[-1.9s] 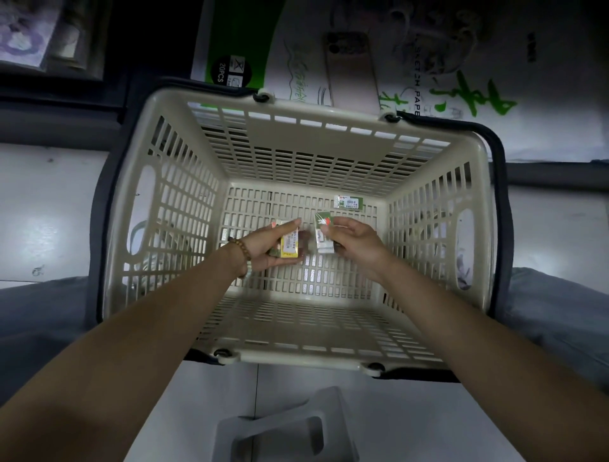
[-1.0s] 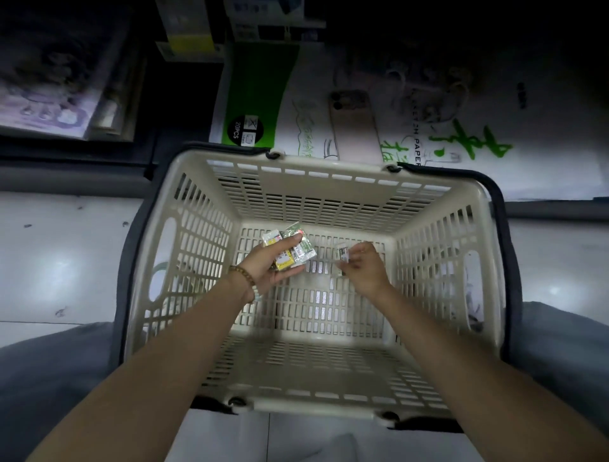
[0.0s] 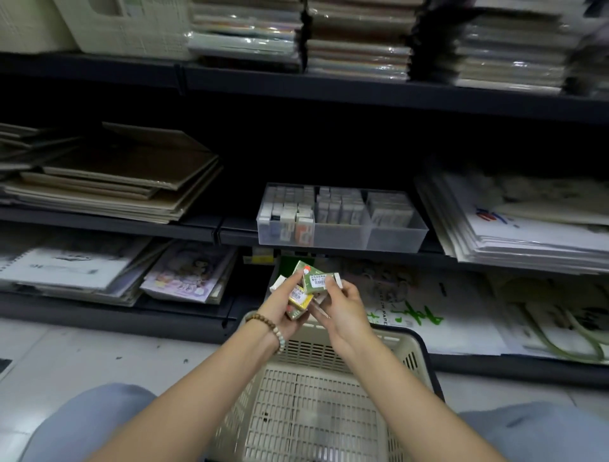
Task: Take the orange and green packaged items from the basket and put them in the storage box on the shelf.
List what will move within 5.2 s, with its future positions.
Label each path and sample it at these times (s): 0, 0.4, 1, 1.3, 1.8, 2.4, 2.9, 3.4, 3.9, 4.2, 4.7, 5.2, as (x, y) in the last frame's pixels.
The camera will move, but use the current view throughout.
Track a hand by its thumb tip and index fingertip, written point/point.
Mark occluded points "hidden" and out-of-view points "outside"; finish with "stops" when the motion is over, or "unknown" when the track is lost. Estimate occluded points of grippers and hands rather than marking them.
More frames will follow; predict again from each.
yellow packaged eraser: (298, 297) (293, 274) (298, 232) (286, 204) (272, 201) (279, 206) (301, 203) (315, 208) (312, 213) (344, 191) (320, 222) (320, 227)
green packaged eraser with barcode: (324, 282) (331, 258) (321, 208) (333, 188) (325, 210) (322, 216) (319, 205) hidden hidden hidden hidden hidden
green packaged eraser: (304, 272) (313, 261) (301, 211) hidden hidden hidden (284, 210) (304, 214) (300, 221) (334, 195) (321, 214) hidden
orange packaged eraser: hidden hidden hidden hidden hidden hidden hidden hidden (285, 200) (276, 192) (270, 194) (292, 197)
left hand: (305, 270)/(317, 280) (316, 253)/(317, 266) (315, 213)/(313, 214) (299, 190)/(300, 192) (283, 185)/(283, 186) (292, 186)/(292, 200) (303, 192)/(310, 203) (306, 194)/(322, 201) (308, 196)/(306, 210) (280, 180)/(295, 190) (275, 181)/(287, 191) (290, 184)/(299, 186)
right hand: (324, 277)/(325, 278) (333, 248)/(325, 246) (327, 205)/(324, 200) (337, 185)/(338, 171) (323, 216)/(331, 197) (321, 214)/(332, 215) (324, 188)/(320, 187) (312, 204)/(308, 196) (316, 203)/(309, 201) (347, 180)/(344, 175) (322, 221)/(328, 212) (333, 207)/(336, 208)

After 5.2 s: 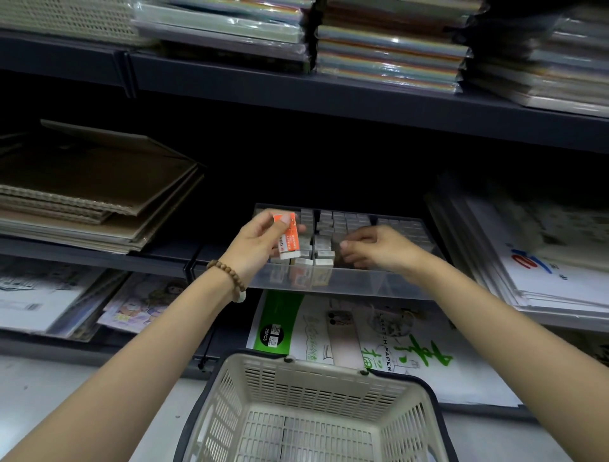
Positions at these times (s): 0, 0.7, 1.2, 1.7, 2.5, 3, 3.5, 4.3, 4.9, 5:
orange packaged eraser: (286, 235) (336, 232) (354, 247) (330, 265) (322, 274) stops
left hand: (285, 218)/(297, 219) (323, 228)/(321, 223) (325, 255)/(311, 235) (323, 248)/(312, 234) (286, 265)/(277, 246) (287, 252)/(278, 241) (300, 255)/(297, 240) (302, 258)/(298, 245) (284, 255)/(269, 249) (283, 255)/(267, 251)
right hand: (338, 244)/(340, 242) (342, 232)/(337, 229) (362, 236)/(358, 231) (332, 252)/(332, 249) (320, 257)/(329, 248) (305, 250)/(309, 243) (301, 259)/(304, 249) (301, 260)/(302, 248) (300, 260)/(306, 251) (302, 260)/(308, 251)

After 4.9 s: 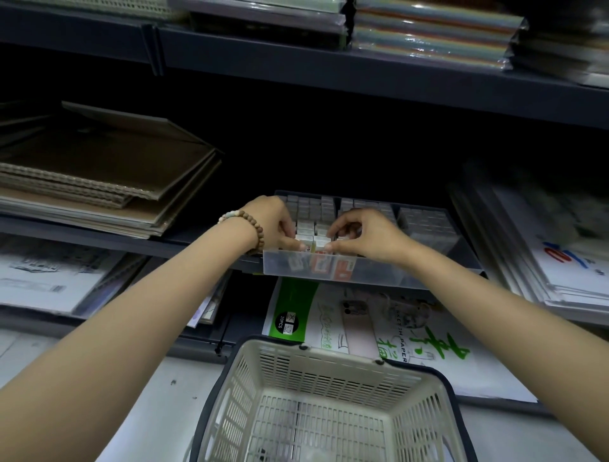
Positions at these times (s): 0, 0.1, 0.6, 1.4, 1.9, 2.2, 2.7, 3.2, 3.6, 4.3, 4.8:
left hand: (306, 243)/(290, 237) (305, 243)/(288, 239) (308, 243)/(293, 234) (310, 247)/(300, 224) (275, 228)/(269, 213) (274, 239)/(269, 225) (291, 215)/(289, 204) (327, 205)/(332, 196) (340, 206)/(337, 210) (356, 211)/(339, 215) (346, 213)/(330, 214)
right hand: (322, 249)/(329, 239) (324, 248)/(330, 239) (326, 245)/(331, 223) (323, 245)/(324, 222) (287, 233)/(288, 214) (281, 241)/(287, 226) (336, 189)/(332, 183) (346, 213)/(341, 210) (358, 213)/(349, 205) (387, 238)/(385, 210) (378, 244)/(381, 214)

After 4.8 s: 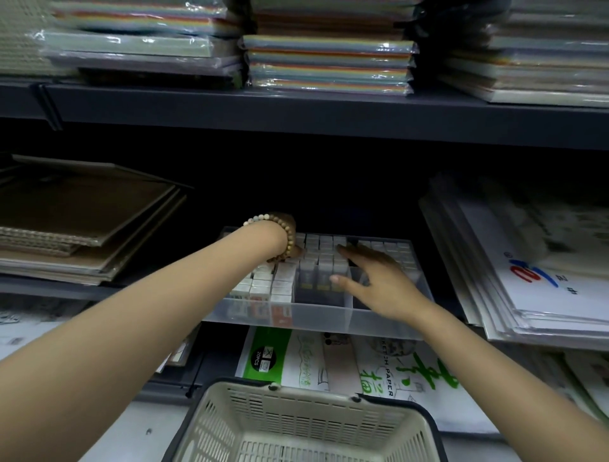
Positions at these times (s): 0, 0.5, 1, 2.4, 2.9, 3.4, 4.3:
left hand: (301, 243)/(285, 245) (295, 250)/(287, 258) (306, 248)/(281, 257) (264, 256)/(271, 245) (261, 262)/(265, 246) (237, 243)/(246, 233) (235, 245)/(248, 234)
right hand: (331, 276)/(337, 241) (330, 276)/(336, 241) (330, 275)/(337, 241) (285, 265)/(281, 262) (283, 266)/(284, 259) (255, 244)/(254, 236) (258, 248)/(247, 235)

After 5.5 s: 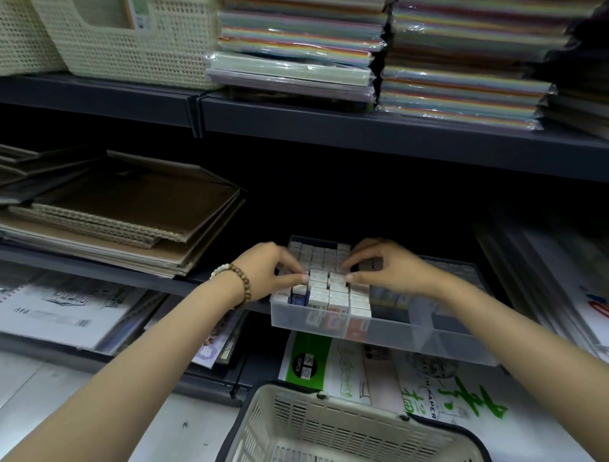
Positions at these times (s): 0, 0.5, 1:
right hand: (344, 278)/(340, 267) (332, 283)/(326, 275) (317, 280)/(304, 279)

